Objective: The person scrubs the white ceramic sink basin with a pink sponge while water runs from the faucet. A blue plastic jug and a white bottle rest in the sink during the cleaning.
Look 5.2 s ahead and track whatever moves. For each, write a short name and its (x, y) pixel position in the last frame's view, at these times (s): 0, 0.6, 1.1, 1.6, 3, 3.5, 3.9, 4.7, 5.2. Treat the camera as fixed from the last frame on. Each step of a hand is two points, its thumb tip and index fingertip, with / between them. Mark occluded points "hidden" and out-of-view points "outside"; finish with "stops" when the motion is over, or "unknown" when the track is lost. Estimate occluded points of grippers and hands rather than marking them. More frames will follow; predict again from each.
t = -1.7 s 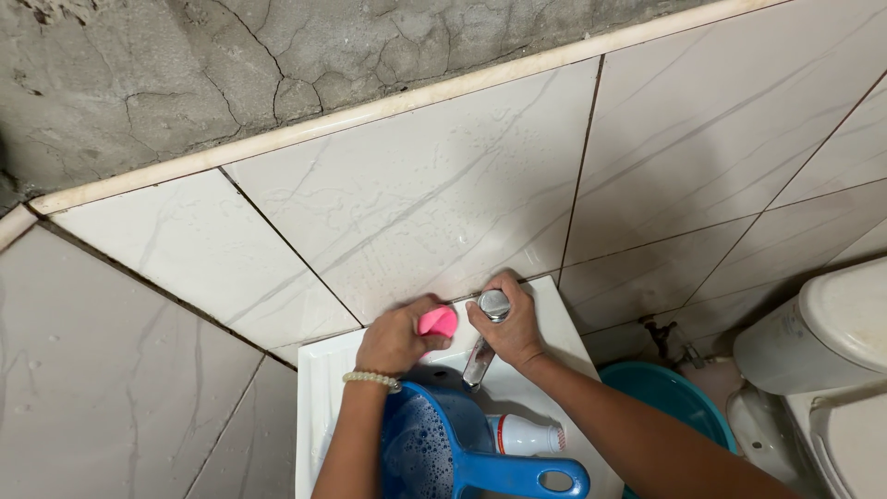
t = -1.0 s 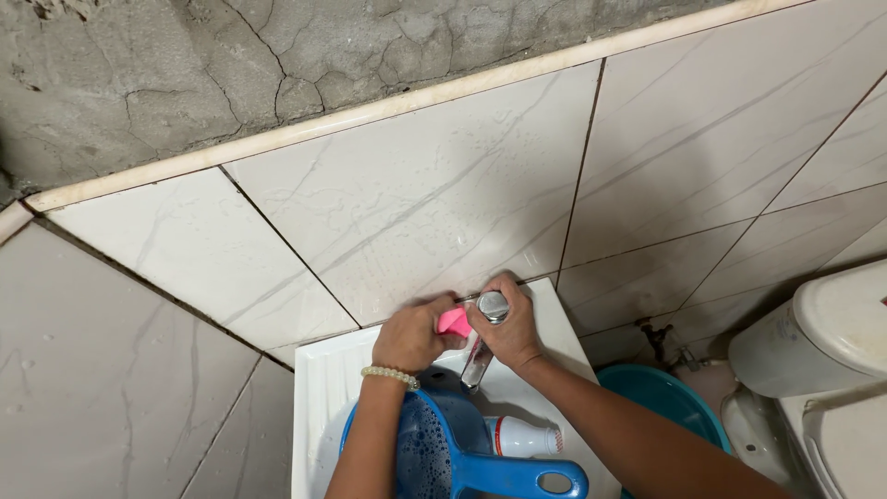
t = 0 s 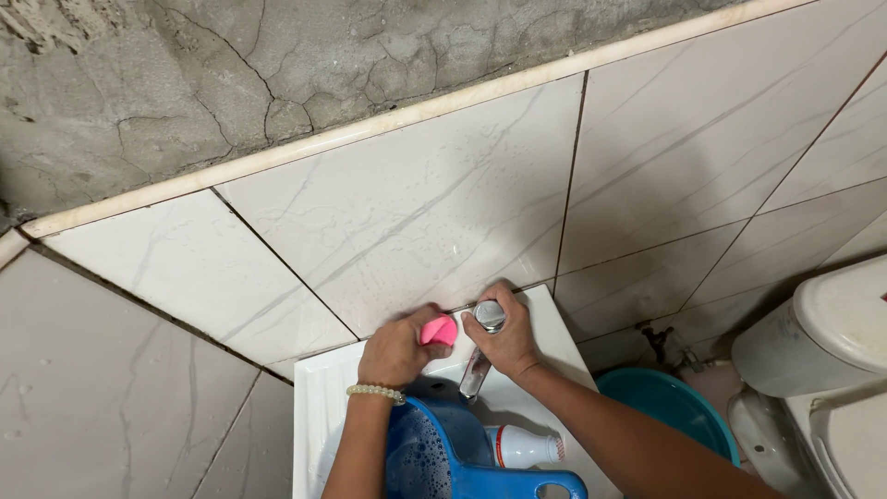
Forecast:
pink scrubbing sponge: (438, 331) (401, 341) (411, 341) (442, 330) (405, 464) (392, 427) (441, 332) (434, 334) (420, 338)
left hand: (451, 351)/(443, 322) (420, 362)/(414, 330) (424, 363)/(420, 331) (451, 353)/(446, 326) (420, 482)/(409, 458) (403, 458)/(400, 424) (452, 353)/(442, 325) (441, 357)/(431, 323) (433, 360)/(423, 321)

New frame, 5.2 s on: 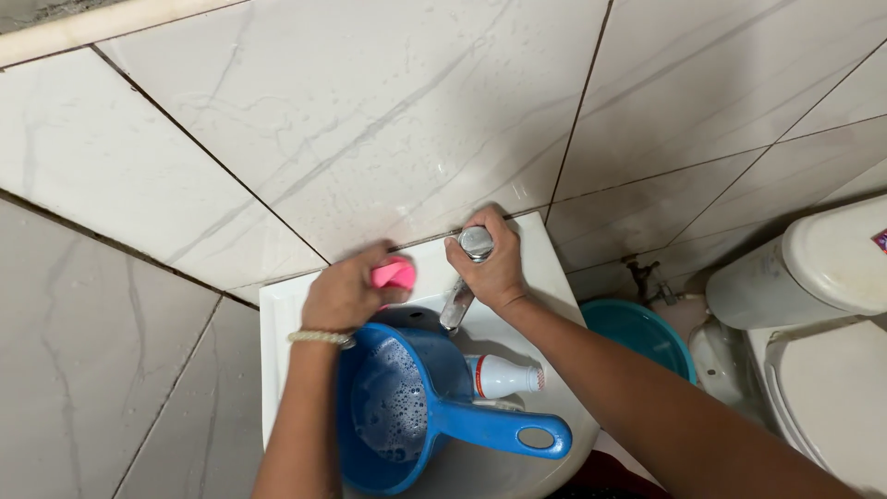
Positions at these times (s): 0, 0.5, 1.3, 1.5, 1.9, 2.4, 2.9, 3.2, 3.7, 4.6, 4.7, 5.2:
pink scrubbing sponge: (392, 274) (340, 296) (352, 287) (423, 263) (361, 287) (422, 265) (304, 342) (298, 365) (303, 382) (285, 383) (284, 354) (289, 357)
left hand: (407, 297)/(396, 257) (366, 312)/(352, 283) (377, 303)/(363, 270) (436, 282)/(423, 251) (379, 305)/(369, 267) (431, 284)/(417, 248) (324, 356)/(291, 345) (318, 378)/(288, 360) (324, 391)/(291, 376) (309, 381)/(271, 384) (304, 359)/(269, 362) (308, 362)/(274, 366)

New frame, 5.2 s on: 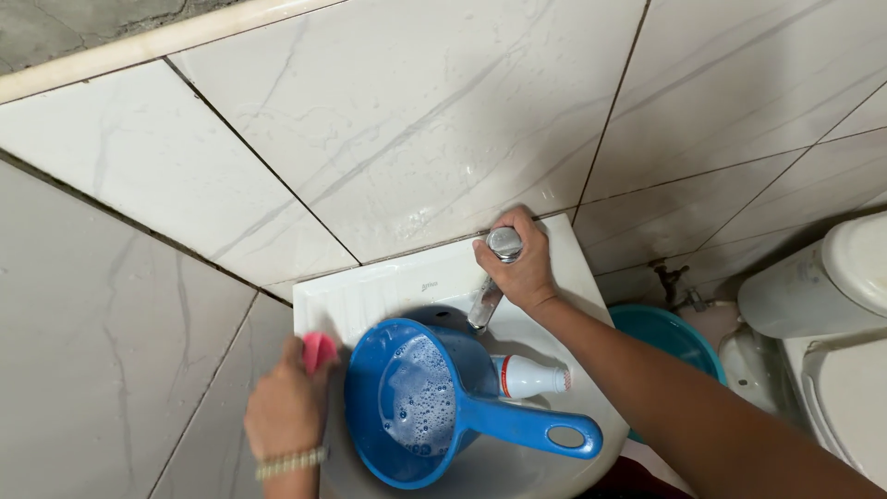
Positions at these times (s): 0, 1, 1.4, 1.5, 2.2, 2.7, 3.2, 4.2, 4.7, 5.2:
pink scrubbing sponge: (317, 351) (312, 355) (324, 304) (322, 335) (329, 302) (317, 303) (329, 312) (320, 298) (330, 341) (331, 306)
left hand: (335, 356)/(303, 359) (333, 360)/(298, 364) (335, 310)/(308, 308) (338, 340)/(307, 341) (344, 309)/(316, 308) (332, 309)/(303, 308) (346, 318)/(316, 314) (334, 306)/(306, 308) (350, 342)/(315, 349) (348, 311)/(317, 314)

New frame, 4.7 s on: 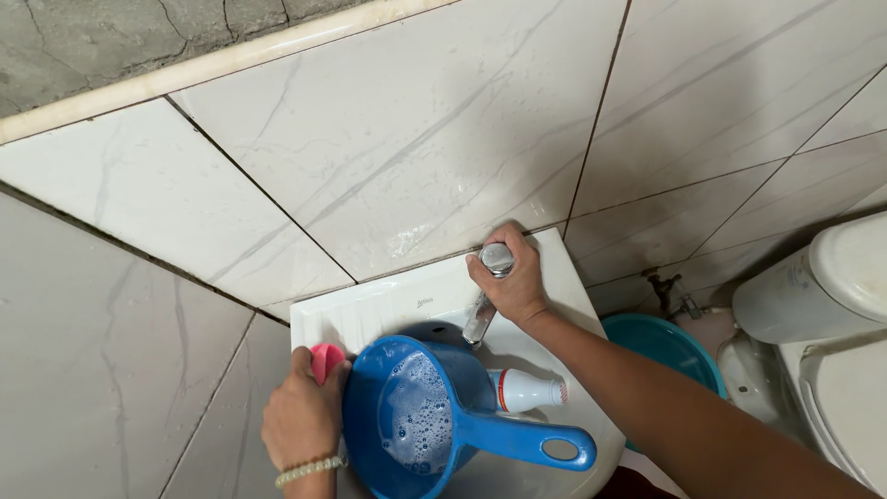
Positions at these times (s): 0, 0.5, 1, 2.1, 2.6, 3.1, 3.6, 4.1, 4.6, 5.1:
pink scrubbing sponge: (326, 362) (327, 327) (324, 316) (341, 315) (342, 308) (347, 318) (353, 320) (392, 293) (391, 294) (387, 303)
left hand: (346, 363)/(311, 370) (343, 332)/(313, 336) (342, 320)/(312, 327) (362, 323)/(331, 309) (362, 317)/(332, 303) (368, 326)/(337, 315) (377, 332)/(345, 322) (413, 306)/(387, 274) (414, 309)/(389, 277) (408, 316)/(385, 285)

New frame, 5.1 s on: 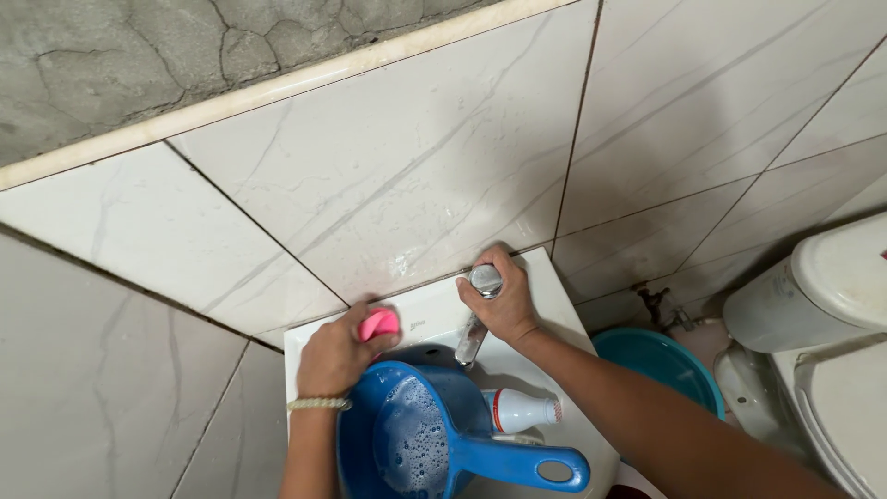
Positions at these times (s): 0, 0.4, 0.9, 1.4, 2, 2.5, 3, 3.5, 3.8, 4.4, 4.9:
pink scrubbing sponge: (378, 324) (373, 321) (378, 325) (362, 333) (395, 311) (422, 298) (337, 333) (428, 299) (315, 341) (304, 358) (307, 406)
left hand: (399, 337)/(377, 306) (396, 332)/(370, 300) (400, 336)/(373, 316) (383, 347)/(358, 331) (412, 326)/(395, 299) (441, 314)/(423, 290) (366, 341)/(346, 311) (445, 316)/(425, 294) (340, 348)/(312, 335) (324, 362)/(290, 361) (329, 409)/(292, 406)

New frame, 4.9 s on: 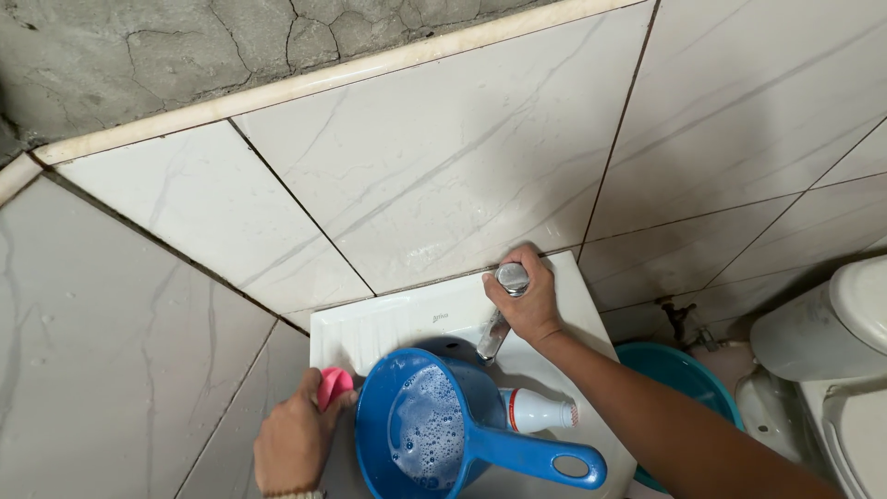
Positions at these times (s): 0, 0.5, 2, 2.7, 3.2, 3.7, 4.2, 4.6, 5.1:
pink scrubbing sponge: (333, 385) (338, 318) (343, 318) (347, 314) (440, 291) (378, 309) (456, 291) (435, 297) (399, 307)
left hand: (353, 390)/(318, 385) (357, 325)/(327, 319) (361, 326)/(334, 317) (367, 321)/(344, 305) (451, 309)/(432, 286) (400, 325)/(383, 296) (468, 310)/(451, 279) (453, 316)/(442, 292) (416, 324)/(405, 296)

